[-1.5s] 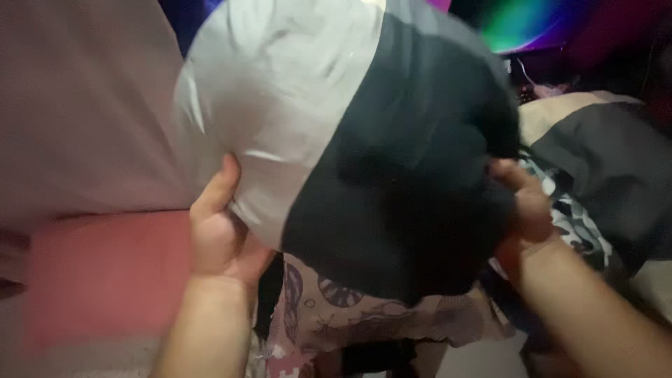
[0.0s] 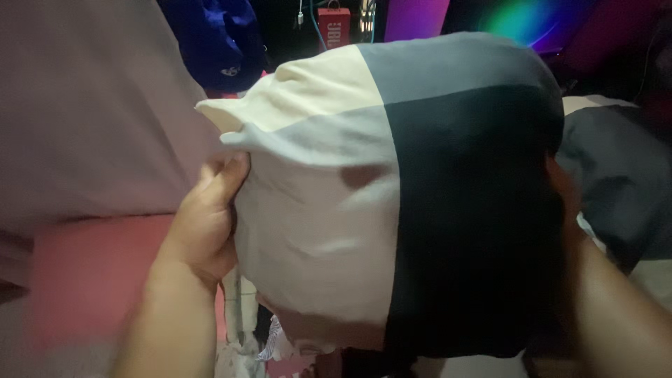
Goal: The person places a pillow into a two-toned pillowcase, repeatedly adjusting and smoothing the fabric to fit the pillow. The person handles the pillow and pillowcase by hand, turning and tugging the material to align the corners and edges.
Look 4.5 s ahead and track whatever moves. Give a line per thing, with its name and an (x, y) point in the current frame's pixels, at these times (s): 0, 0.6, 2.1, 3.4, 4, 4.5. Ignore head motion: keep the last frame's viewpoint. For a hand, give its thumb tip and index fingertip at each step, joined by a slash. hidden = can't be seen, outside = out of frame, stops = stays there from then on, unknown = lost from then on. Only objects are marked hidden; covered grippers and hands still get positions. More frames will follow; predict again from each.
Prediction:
black, gray and cream pillow: (394, 200) (408, 199) (352, 180) (384, 203) (398, 209) (361, 197)
left hand: (237, 152)/(250, 141) (289, 128)/(296, 114) (227, 154)/(269, 139) (272, 153)/(281, 134) (308, 168)/(328, 156) (247, 161)/(274, 142)
right hand: (531, 158)/(504, 158) (503, 160)/(499, 155) (480, 148)/(448, 154) (495, 140)/(481, 144) (487, 129)/(480, 131) (488, 113)/(467, 129)

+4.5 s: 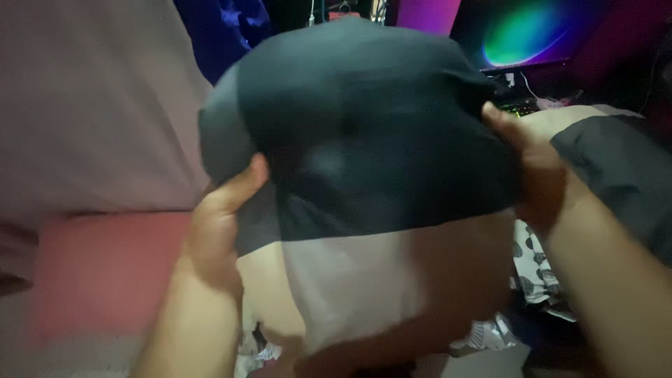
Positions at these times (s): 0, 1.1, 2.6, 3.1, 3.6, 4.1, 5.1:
black, gray and cream pillow: (368, 200) (334, 192) (345, 196) (331, 171) (348, 180) (375, 214) (336, 217)
left hand: (259, 159)/(285, 142) (225, 157)/(254, 153) (310, 142)/(335, 134) (265, 149)/(278, 135) (220, 162)/(256, 152) (321, 194)/(288, 137) (332, 152)/(332, 117)
right hand: (495, 120)/(474, 136) (442, 187)/(430, 158) (372, 148)/(380, 66) (436, 112)/(441, 66) (462, 136)/(448, 124) (440, 162)/(427, 139) (357, 173)/(354, 104)

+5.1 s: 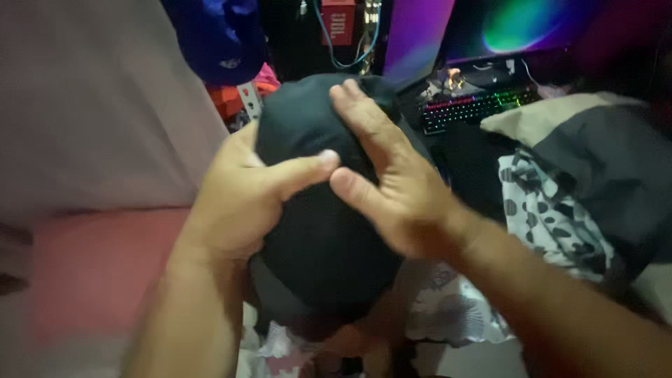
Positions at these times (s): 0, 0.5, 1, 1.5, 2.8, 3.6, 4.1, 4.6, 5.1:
black, gray and cream pillow: (331, 226) (334, 163) (405, 211) (291, 193) (345, 213) (394, 209) (405, 191) (396, 175) (406, 170)
left hand: (323, 159)/(324, 120) (165, 107)/(206, 104) (250, 150)/(258, 131) (198, 135)/(208, 137) (284, 130)/(297, 82) (343, 110)/(277, 43) (380, 186)/(360, 107) (404, 238)/(380, 156) (400, 235)/(369, 150)
right hand: (352, 178)/(347, 104) (485, 160)/(457, 162) (488, 173)/(465, 175) (511, 122)/(501, 101) (415, 204)/(400, 154) (447, 160)/(436, 158) (498, 125)/(457, 127) (490, 99)/(457, 101) (493, 104)/(445, 116)

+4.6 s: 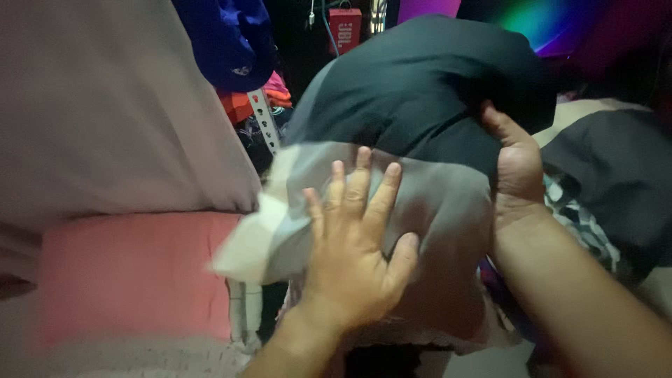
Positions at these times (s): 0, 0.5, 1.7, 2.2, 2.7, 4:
black, gray and cream pillow: (399, 173) (409, 168) (355, 204) (332, 218) (327, 235) (351, 199)
left hand: (408, 232)/(386, 152) (404, 230)/(375, 146) (261, 197)/(290, 187) (267, 213)/(288, 166) (296, 199)/(309, 158) (254, 159)/(274, 155)
right hand: (492, 99)/(459, 102) (495, 104)/(448, 116) (450, 134)/(453, 130) (372, 138)/(393, 59) (310, 204)/(294, 130) (453, 173)/(440, 173)

